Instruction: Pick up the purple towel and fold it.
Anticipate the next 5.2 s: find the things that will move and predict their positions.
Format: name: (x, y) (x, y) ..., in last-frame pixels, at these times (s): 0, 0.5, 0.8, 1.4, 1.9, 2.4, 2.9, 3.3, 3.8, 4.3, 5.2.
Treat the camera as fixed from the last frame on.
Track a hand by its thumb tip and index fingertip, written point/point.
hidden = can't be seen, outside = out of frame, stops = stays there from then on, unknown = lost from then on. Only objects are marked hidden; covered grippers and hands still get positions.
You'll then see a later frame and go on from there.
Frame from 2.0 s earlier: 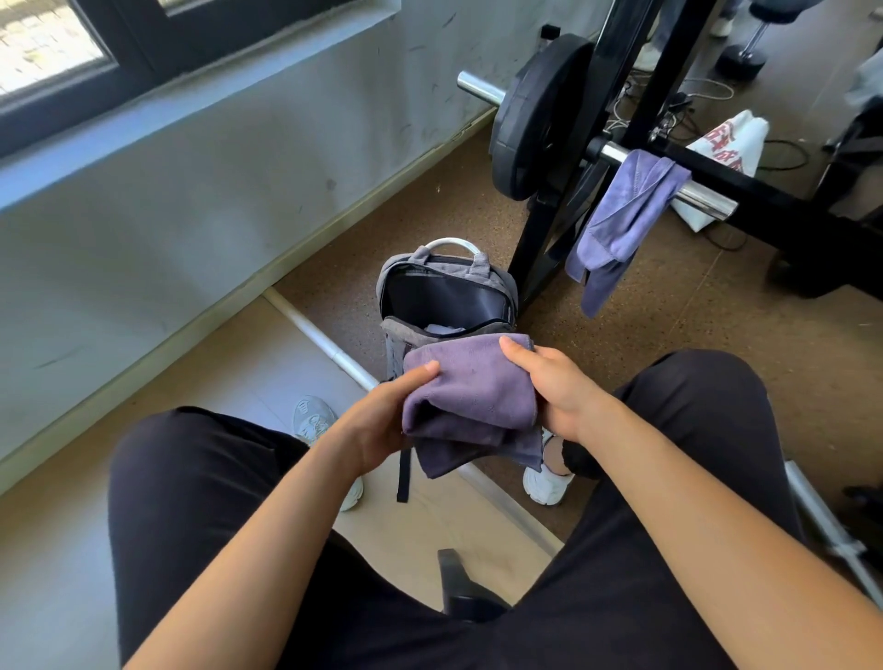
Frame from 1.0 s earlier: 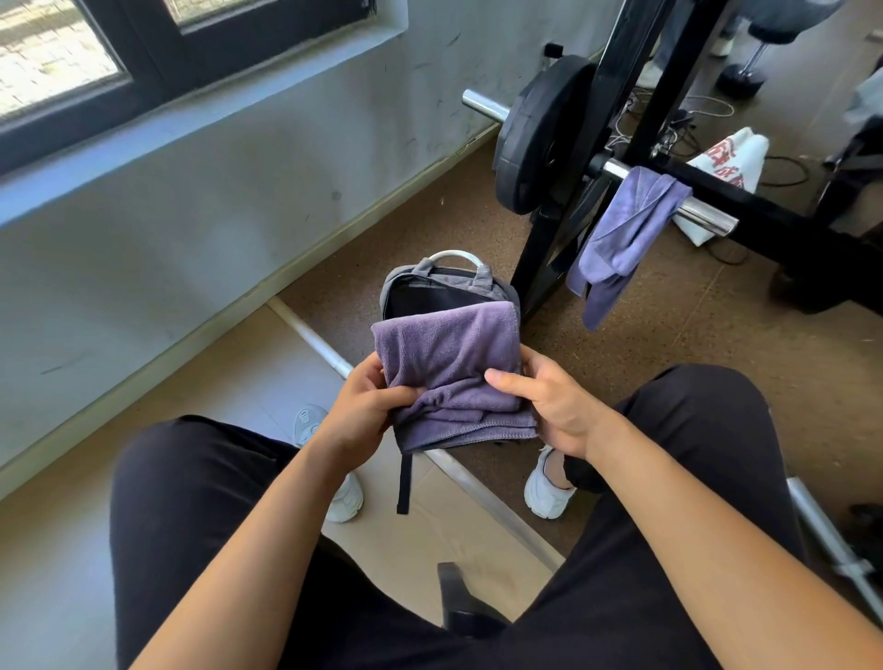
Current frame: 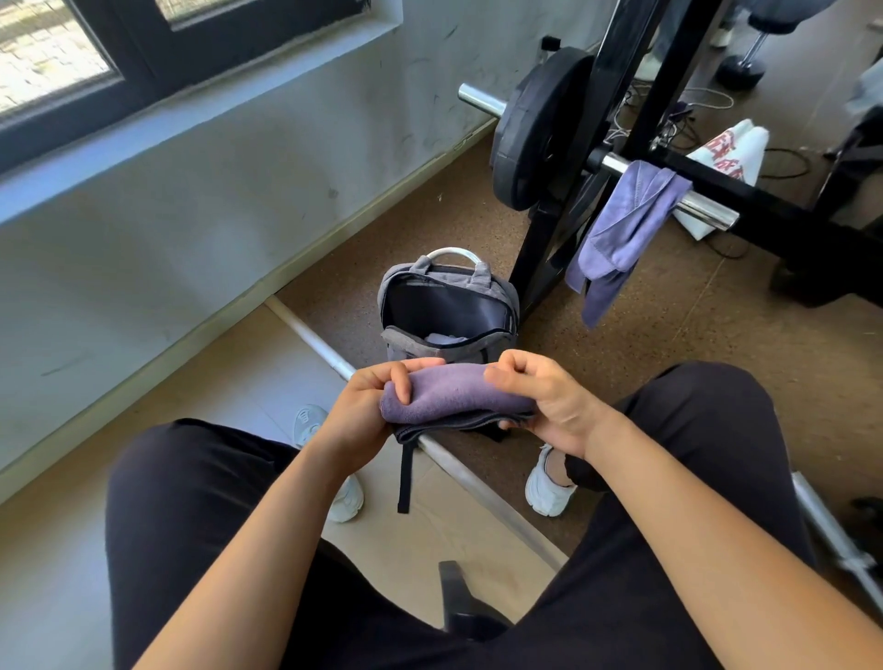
purple towel: (455, 395) (461, 393) (469, 416) (449, 301) (438, 326) (452, 379) (455, 354) (455, 354) (455, 354) (455, 354) hidden
purple towel: (625, 233) (625, 233) (625, 233) (625, 233) (625, 233) (625, 233) (625, 233) (625, 233) (625, 233) (610, 232) (496, 353)
gray backpack: (447, 332) (447, 332) (447, 332) (447, 332) (436, 305) (431, 300) (423, 278) (446, 350) stops
left hand: (408, 414)/(401, 410) (451, 400)/(414, 396) (460, 442)/(449, 404) (430, 316)/(427, 284) (419, 339)/(430, 288) (423, 360)/(435, 292) (433, 347)/(440, 288) (463, 286)/(464, 286) (593, 210)/(599, 203) (662, 197)/(646, 193) (506, 353)/(516, 328)
right hand: (484, 371)/(503, 382) (481, 408)/(501, 389) (492, 427)/(479, 374) (467, 312)/(460, 288) (458, 343)/(454, 322) (476, 386)/(467, 373) (460, 334)/(456, 324) (517, 248)/(510, 247) (639, 209)/(660, 219) (641, 207)/(637, 199) (536, 366)/(554, 357)

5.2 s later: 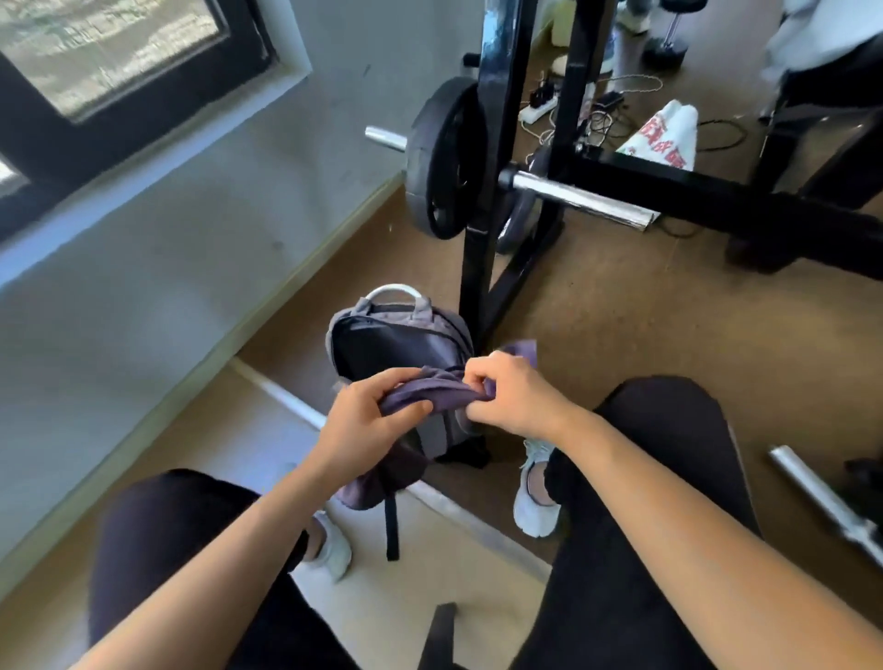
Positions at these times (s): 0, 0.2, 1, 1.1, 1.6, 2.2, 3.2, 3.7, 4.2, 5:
purple towel: (439, 394) (458, 482) (402, 458) (402, 458) (419, 441) (414, 506) (418, 500) (417, 526) (413, 525) (422, 529)
left hand: (429, 406)/(434, 378) (406, 457)/(410, 423) (275, 440)/(265, 484) (262, 443)/(258, 486) (270, 463)/(268, 491) (396, 480)/(395, 507) (385, 476)/(377, 499) (385, 485)/(375, 509) (377, 486)/(371, 509) (379, 504)/(380, 490)
right hand: (468, 410)/(482, 399) (448, 452)/(457, 434) (479, 422)/(480, 425) (484, 414)/(485, 417) (512, 392)/(524, 417) (398, 493)/(376, 451) (402, 477)/(393, 463) (397, 492)/(392, 474) (409, 517)/(378, 491) (421, 500)/(418, 490)

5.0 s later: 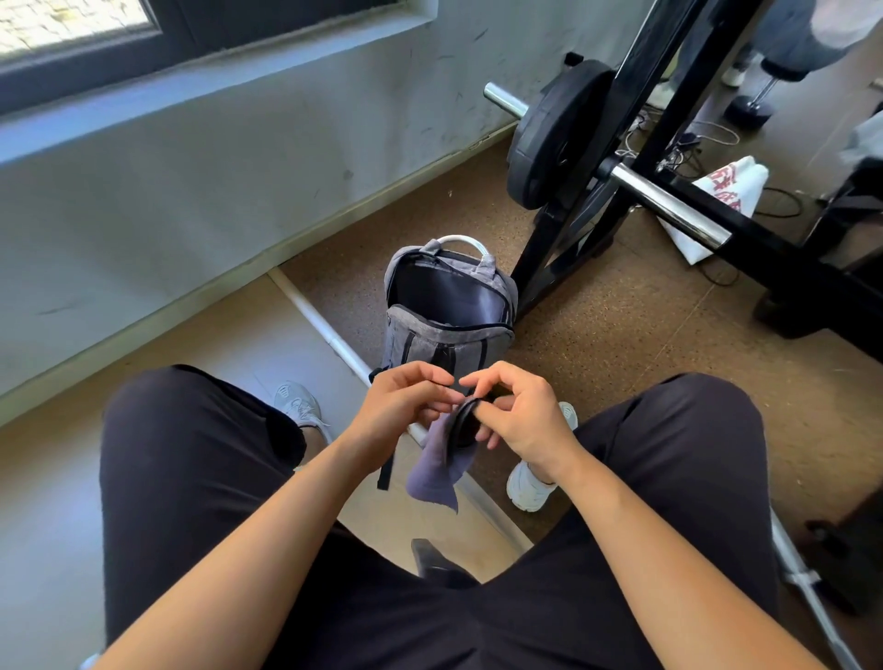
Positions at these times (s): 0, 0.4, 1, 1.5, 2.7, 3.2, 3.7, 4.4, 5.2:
purple towel: (446, 449) (467, 428) (491, 414) (488, 416) (499, 392) (449, 335) (433, 379) (460, 409) (448, 417)
left hand: (446, 397)/(450, 386) (460, 414)/(458, 407) (479, 411)/(470, 409) (462, 406)/(448, 424) (416, 378)/(410, 356) (361, 323)/(352, 328) (344, 312)/(328, 338) (444, 370)/(438, 379) (451, 384)/(445, 379)
right hand: (479, 407)/(480, 397) (487, 384)/(497, 380) (504, 366)/(505, 359) (528, 349)/(527, 347) (617, 333)/(616, 332) (545, 325)/(545, 325) (546, 339)/(549, 344) (478, 365)/(483, 365) (465, 378)/(457, 366)

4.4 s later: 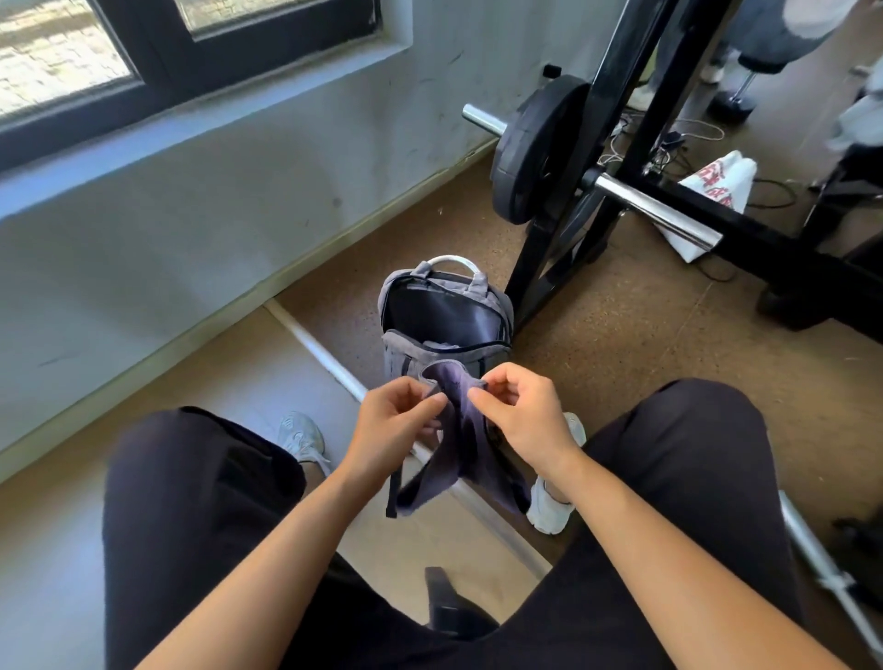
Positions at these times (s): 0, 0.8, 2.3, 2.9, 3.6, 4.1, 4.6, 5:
purple towel: (458, 439) (446, 448) (490, 406) (497, 406) (482, 393) (475, 400) (483, 400) (475, 406)
left hand: (440, 399)/(433, 410) (448, 413)/(441, 408) (417, 462)/(423, 459) (450, 452)/(438, 448) (366, 409)/(368, 397) (360, 349)/(422, 390) (395, 374)/(405, 388) (395, 371)/(393, 386)
right hand: (473, 392)/(478, 392) (461, 407)/(452, 395) (545, 360)/(536, 363) (563, 352)/(551, 351) (576, 340)/(577, 355) (583, 339)/(581, 363) (583, 347)/(576, 365) (560, 355)/(553, 374)

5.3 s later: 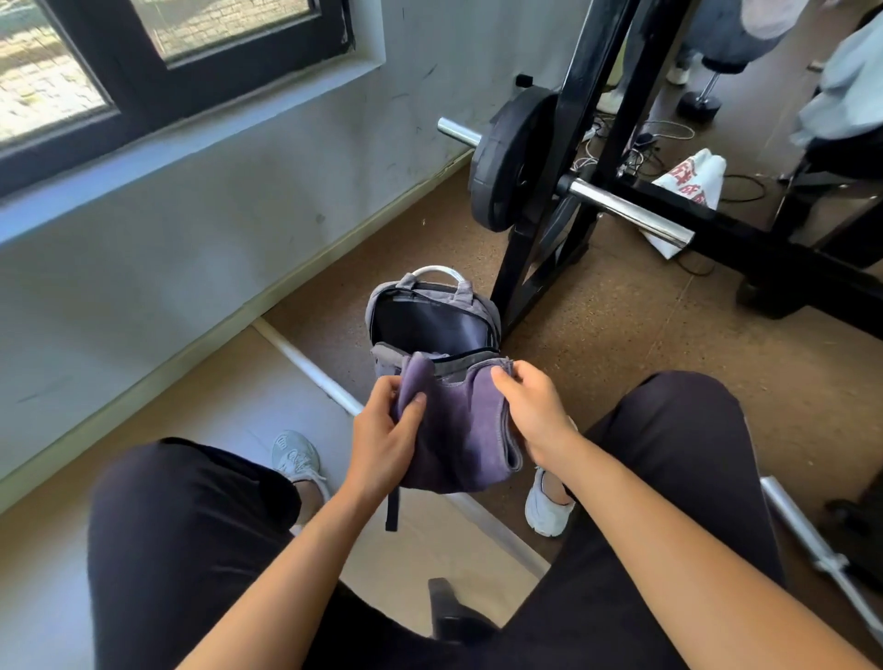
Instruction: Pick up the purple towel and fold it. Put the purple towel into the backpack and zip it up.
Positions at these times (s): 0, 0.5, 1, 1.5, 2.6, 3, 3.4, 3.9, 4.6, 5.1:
purple towel: (454, 426) (447, 404) (458, 400) (452, 402) (446, 393) (445, 399) (445, 414) (451, 441) (437, 291) (434, 352)
gray backpack: (433, 332) (433, 332) (433, 332) (433, 332) (433, 332) (433, 332) (433, 332) (433, 332) (396, 299) (373, 290)
left hand: (418, 398)/(417, 398) (461, 420)/(463, 394) (422, 389)/(427, 388) (429, 437)/(431, 398) (416, 403)/(414, 377) (410, 414)/(407, 387) (398, 378)/(402, 413) (431, 463)/(437, 434) (413, 378)/(421, 371) (403, 378)/(420, 392)
right hand: (494, 370)/(490, 384) (447, 389)/(450, 386) (487, 374)/(464, 382) (487, 373)/(493, 352) (475, 394)/(470, 366) (488, 384)/(467, 373) (500, 386)/(479, 403) (470, 446)/(454, 399) (458, 303)/(457, 294) (459, 359)/(457, 348)

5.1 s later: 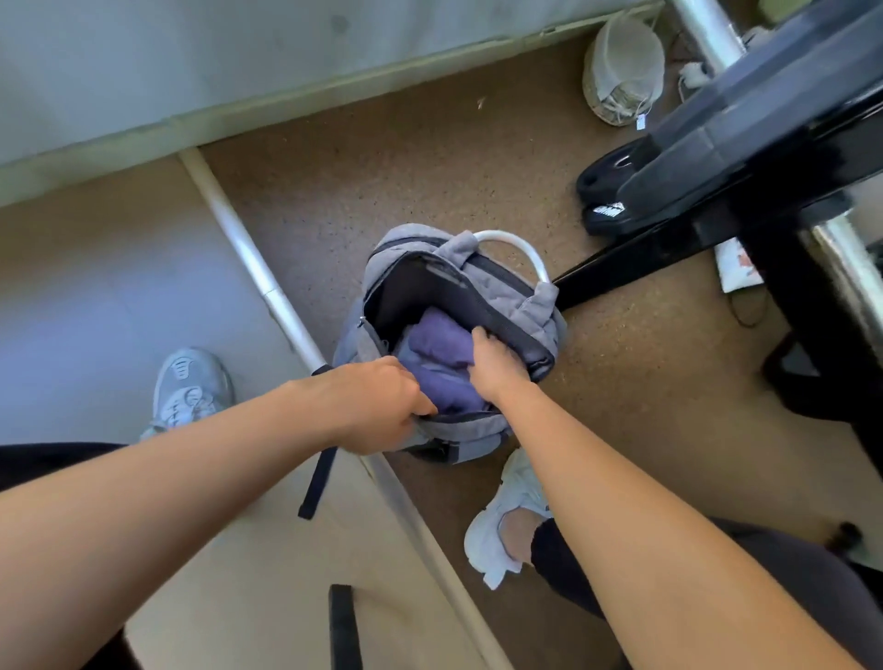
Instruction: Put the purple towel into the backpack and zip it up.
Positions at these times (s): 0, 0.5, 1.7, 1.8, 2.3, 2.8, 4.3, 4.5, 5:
gray backpack: (453, 345) (445, 350) (486, 325) (498, 319) (488, 331) (569, 342) (596, 320) (625, 332) (558, 323)
left hand: (405, 412)/(417, 423) (402, 410)/(409, 417) (404, 426)/(398, 423) (404, 424)/(395, 416) (410, 414)/(430, 418) (360, 291)/(367, 301) (418, 238)/(418, 264) (428, 260)/(422, 285) (407, 274)/(367, 283)
right hand: (477, 365)/(479, 346) (448, 378)/(462, 329) (434, 384)/(407, 365) (433, 390)/(408, 361) (443, 381)/(438, 359) (467, 416)/(473, 411) (514, 311)/(529, 336) (477, 315)/(488, 325) (408, 284)/(401, 279)

